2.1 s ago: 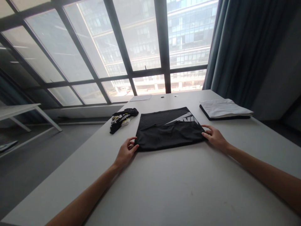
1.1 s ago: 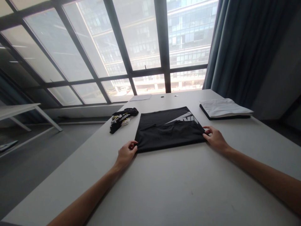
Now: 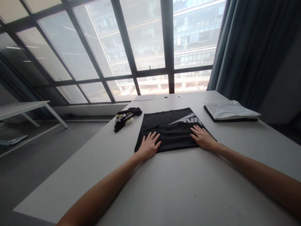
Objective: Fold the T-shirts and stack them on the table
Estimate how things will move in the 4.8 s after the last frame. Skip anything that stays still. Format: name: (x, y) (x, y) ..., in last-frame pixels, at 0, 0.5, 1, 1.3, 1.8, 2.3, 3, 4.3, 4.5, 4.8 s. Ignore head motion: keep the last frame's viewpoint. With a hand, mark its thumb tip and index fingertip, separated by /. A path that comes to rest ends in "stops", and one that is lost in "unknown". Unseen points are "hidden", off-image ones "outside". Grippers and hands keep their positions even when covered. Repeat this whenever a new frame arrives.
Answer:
left hand: (161, 142)/(160, 135) (183, 144)/(180, 134) (166, 135)/(163, 129) (161, 132)/(157, 128) (144, 132)/(146, 127) (145, 136)/(147, 130) (141, 137)/(141, 133) (140, 155)/(139, 146) stops
right hand: (191, 135)/(190, 129) (184, 142)/(180, 134) (194, 131)/(191, 126) (194, 132)/(192, 126) (194, 132)/(193, 127) (195, 132)/(193, 128) (213, 123)/(211, 122) (216, 143)/(216, 143) stops

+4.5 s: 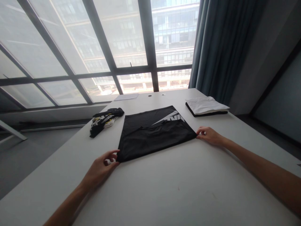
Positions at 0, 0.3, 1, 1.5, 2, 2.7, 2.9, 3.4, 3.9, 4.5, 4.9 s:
black T-shirt with white logo: (154, 132) (154, 132) (155, 132) (155, 132) (155, 132) (156, 134) (158, 137) (159, 135) (158, 134) (158, 132) (157, 131)
left hand: (120, 161)/(120, 151) (121, 162)/(120, 151) (118, 163)/(123, 150) (118, 168)/(125, 157) (118, 166)/(127, 160) (111, 168)/(114, 168) (108, 169)/(108, 171) (114, 132)/(114, 128) (127, 129)/(128, 128) (127, 127)/(129, 127) (143, 124)/(143, 120)
right hand: (196, 137)/(197, 137) (196, 137)/(196, 137) (195, 137)/(190, 129) (196, 140)/(190, 137) (196, 138)/(191, 139) (207, 135)/(204, 138) (210, 137)/(207, 135) (193, 113)/(193, 109) (182, 117)/(180, 116) (181, 115)/(179, 114) (170, 115)/(170, 114)

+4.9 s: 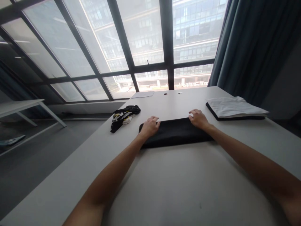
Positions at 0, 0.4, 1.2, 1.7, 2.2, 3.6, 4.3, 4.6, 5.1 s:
left hand: (160, 123)/(159, 119) (177, 136)/(176, 129) (157, 127)/(154, 122) (154, 126)/(151, 123) (172, 121)/(171, 121) (176, 125)/(175, 120) (149, 133)/(146, 128) (166, 140)/(165, 131) (176, 157)/(177, 142)
right hand: (189, 116)/(189, 114) (176, 132)/(174, 126) (190, 123)/(190, 118) (190, 124)/(191, 119) (179, 122)/(177, 119) (188, 125)/(189, 119) (188, 126)/(189, 120) (188, 125)/(189, 120) (184, 130)/(181, 123)

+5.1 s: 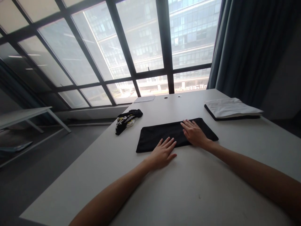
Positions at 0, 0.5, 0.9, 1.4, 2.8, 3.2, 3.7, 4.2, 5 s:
black T-shirt with white logo: (175, 134) (175, 134) (175, 134) (175, 134) (175, 134) (175, 134) (174, 135) (174, 135) (168, 136)
left hand: (177, 155)/(178, 142) (177, 153)/(177, 140) (178, 153)/(177, 141) (178, 153)/(177, 141) (175, 129)/(175, 124) (184, 130)/(179, 125) (184, 132)/(180, 127) (194, 125)/(193, 120) (183, 127)/(180, 117)
right hand: (184, 131)/(180, 124) (180, 137)/(177, 130) (181, 136)/(177, 129) (178, 139)/(176, 132) (204, 116)/(203, 117) (204, 120)/(206, 119) (204, 124)/(207, 124) (195, 122)/(196, 121) (199, 116)/(195, 120)

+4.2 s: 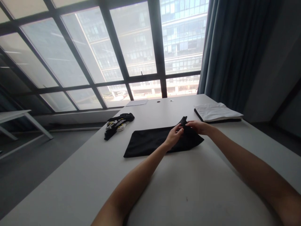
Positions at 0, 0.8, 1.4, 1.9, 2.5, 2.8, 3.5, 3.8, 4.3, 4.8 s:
black T-shirt with white logo: (164, 139) (158, 140) (146, 137) (144, 141) (146, 143) (149, 142) (149, 143) (149, 143) (149, 143) (154, 148)
left hand: (183, 129)/(182, 124) (173, 131)/(171, 121) (146, 123)/(147, 114) (132, 136)/(134, 125) (136, 143)/(138, 133) (138, 143)/(140, 133) (136, 142)/(137, 134) (137, 136)/(140, 129) (148, 145)/(149, 137) (153, 149)/(154, 140)
right hand: (185, 126)/(185, 125) (188, 120)/(184, 123) (162, 146)/(162, 130) (162, 153)/(155, 139) (166, 152)/(155, 144) (169, 148)/(158, 142) (168, 149)/(157, 143) (168, 150)/(156, 144) (161, 159)/(154, 152) (163, 145)/(162, 135)

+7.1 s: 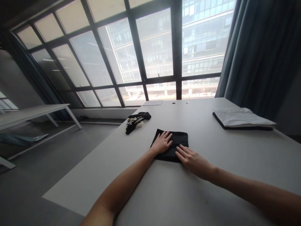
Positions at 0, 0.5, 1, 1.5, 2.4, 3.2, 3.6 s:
left hand: (172, 141)/(172, 134) (173, 141)/(173, 134) (169, 137)/(166, 131) (168, 138)/(166, 131) (191, 162)/(189, 146) (166, 139)/(166, 133) (168, 140)/(167, 133)
right hand: (184, 159)/(175, 153) (182, 142)/(179, 135) (178, 141)/(180, 133) (171, 148)/(171, 138) (183, 137)/(180, 132) (182, 137)/(180, 132) (199, 128)/(199, 122)

